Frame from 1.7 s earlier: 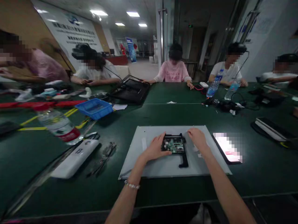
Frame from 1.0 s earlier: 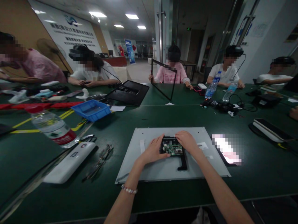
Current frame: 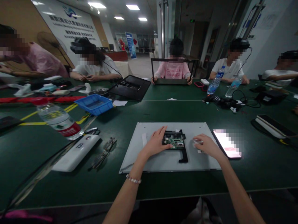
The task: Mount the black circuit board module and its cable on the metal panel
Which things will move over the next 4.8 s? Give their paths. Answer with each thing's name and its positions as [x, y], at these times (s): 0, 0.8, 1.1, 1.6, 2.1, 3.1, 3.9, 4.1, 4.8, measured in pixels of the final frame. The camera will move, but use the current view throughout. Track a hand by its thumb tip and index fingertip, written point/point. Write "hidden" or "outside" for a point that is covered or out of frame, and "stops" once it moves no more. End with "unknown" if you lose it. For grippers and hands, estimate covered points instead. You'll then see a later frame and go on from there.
small white tape piece: [177, 131] [177, 131] [177, 131] [177, 131] [177, 131] [177, 131] [177, 131] [179, 129] [183, 126]
white tape strip: [199, 149] [187, 143] [186, 142] [185, 143] [186, 144] [185, 144] [188, 144] [196, 142] [195, 143]
left hand: [172, 146]/[168, 127] [185, 151]/[190, 143] [188, 154]/[189, 146] [187, 154]/[189, 146] [187, 154]/[188, 145] [187, 153]/[188, 145] [187, 153]/[188, 144] [181, 136]/[183, 131] [181, 124]/[182, 126]
right hand: [197, 144]/[193, 139] [189, 143]/[186, 141] [188, 144]/[185, 142] [189, 144]/[185, 143] [189, 144]/[185, 143] [189, 145]/[185, 144] [193, 144]/[188, 143] [199, 142]/[196, 140] [199, 141]/[195, 140]

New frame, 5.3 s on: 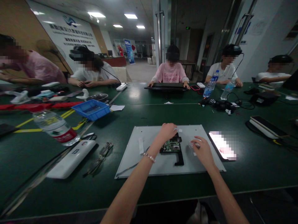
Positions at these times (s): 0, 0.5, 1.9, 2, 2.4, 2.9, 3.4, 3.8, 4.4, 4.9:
small white tape piece: [180, 131] [180, 132] hidden hidden hidden hidden hidden hidden [174, 135] [173, 135]
white tape strip: [192, 146] [195, 154] stops
left hand: [176, 130]/[176, 128] [166, 150]/[164, 129] [165, 153]/[164, 131] [165, 153]/[164, 131] [166, 153]/[164, 131] [165, 153]/[164, 131] [165, 153]/[164, 131] [165, 153]/[164, 131] [162, 146]/[161, 129] [141, 142]/[143, 138]
right hand: [195, 144]/[191, 142] [182, 134]/[179, 133] [175, 135]/[173, 137] [175, 136]/[173, 137] [174, 135]/[173, 136] [175, 136]/[173, 137] [174, 135]/[173, 136] [175, 135]/[173, 136] [174, 135]/[173, 136] [176, 134]/[173, 134]

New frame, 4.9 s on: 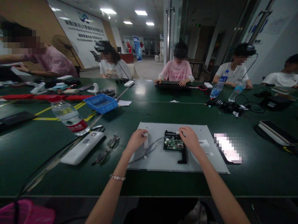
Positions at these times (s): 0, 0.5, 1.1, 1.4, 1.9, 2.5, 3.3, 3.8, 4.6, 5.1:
long white tape strip: [146, 141] [148, 143] [153, 149] stops
small white tape piece: [178, 133] [178, 132] [178, 132] [178, 132] [178, 132] [183, 132] [188, 132] [188, 131] [169, 129] [170, 129]
left hand: [146, 137]/[148, 133] [150, 137]/[151, 137] [152, 151]/[155, 146] [151, 153]/[153, 144] [151, 152]/[153, 145] [167, 133]/[169, 126] [171, 138]/[171, 127] [168, 149]/[170, 128] stops
right hand: [181, 131]/[178, 131] [172, 143]/[167, 137] [154, 172]/[151, 159] [153, 177]/[152, 160] [155, 167]/[155, 159] [178, 132]/[177, 134] [188, 132]/[187, 131] [190, 130]/[189, 133] [173, 131]/[172, 133] [173, 131]/[171, 133]

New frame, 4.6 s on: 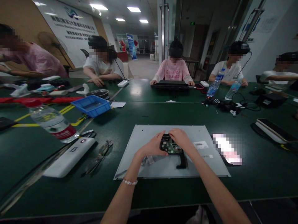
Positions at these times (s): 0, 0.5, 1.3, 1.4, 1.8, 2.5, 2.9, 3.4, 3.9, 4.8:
white tape strip: [198, 156] [198, 156] [198, 156] [198, 156] [195, 147] [186, 148] [186, 148] [185, 150] [186, 153] [186, 153]
left hand: [167, 155]/[166, 131] [167, 156]/[166, 131] [167, 156]/[166, 130] [169, 153]/[166, 129] [179, 159]/[183, 148] [178, 158]/[183, 148] [179, 157]/[186, 151] [180, 157]/[185, 152] [185, 168]/[190, 164] [175, 174]/[176, 168]
right hand: [171, 134]/[170, 136] [170, 135]/[169, 136] [185, 134]/[182, 131] [194, 138]/[191, 134] [197, 147]/[194, 145] [189, 148]/[184, 146] [186, 149]/[183, 140] [189, 151]/[185, 150] [181, 170]/[183, 186] [168, 183]/[170, 197]

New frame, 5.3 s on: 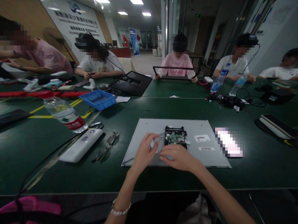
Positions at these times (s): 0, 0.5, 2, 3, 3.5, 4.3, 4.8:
long white tape strip: [153, 145] [153, 145] [152, 150] [151, 142] [148, 138] stops
small white tape piece: [171, 126] [171, 126] [171, 126] [171, 126] [171, 126] [169, 126] [187, 124]
white tape strip: [188, 142] [188, 142] [188, 142] [190, 140] [197, 139] [198, 144] [199, 147]
left hand: [158, 143]/[160, 138] [149, 138]/[151, 138] [154, 148]/[153, 140] [153, 151]/[156, 151] [145, 146]/[147, 148] [172, 137]/[168, 124] [173, 136]/[168, 123]
right hand: [162, 159]/[161, 160] [159, 155]/[156, 153] [156, 175]/[155, 156] [196, 142]/[192, 139] [202, 141]/[198, 136] [173, 127]/[173, 124] [191, 125]/[188, 124]

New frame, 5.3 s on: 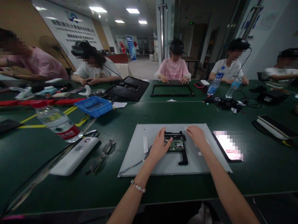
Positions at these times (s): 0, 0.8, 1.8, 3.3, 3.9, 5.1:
small white tape piece: [186, 129] [186, 128] [185, 127] [166, 131] [166, 131] hidden
white tape strip: [200, 154] [200, 154] [200, 154] hidden hidden [187, 143]
left hand: [171, 139]/[166, 128] [171, 140]/[166, 129] [170, 141]/[165, 130] [169, 141]/[165, 130] [169, 142]/[165, 130] [172, 141]/[176, 133]
right hand: [188, 131]/[187, 132] [188, 129]/[186, 130] [187, 129]/[184, 128] [171, 133]/[168, 134] [169, 133]/[167, 133] [191, 143]/[189, 142]

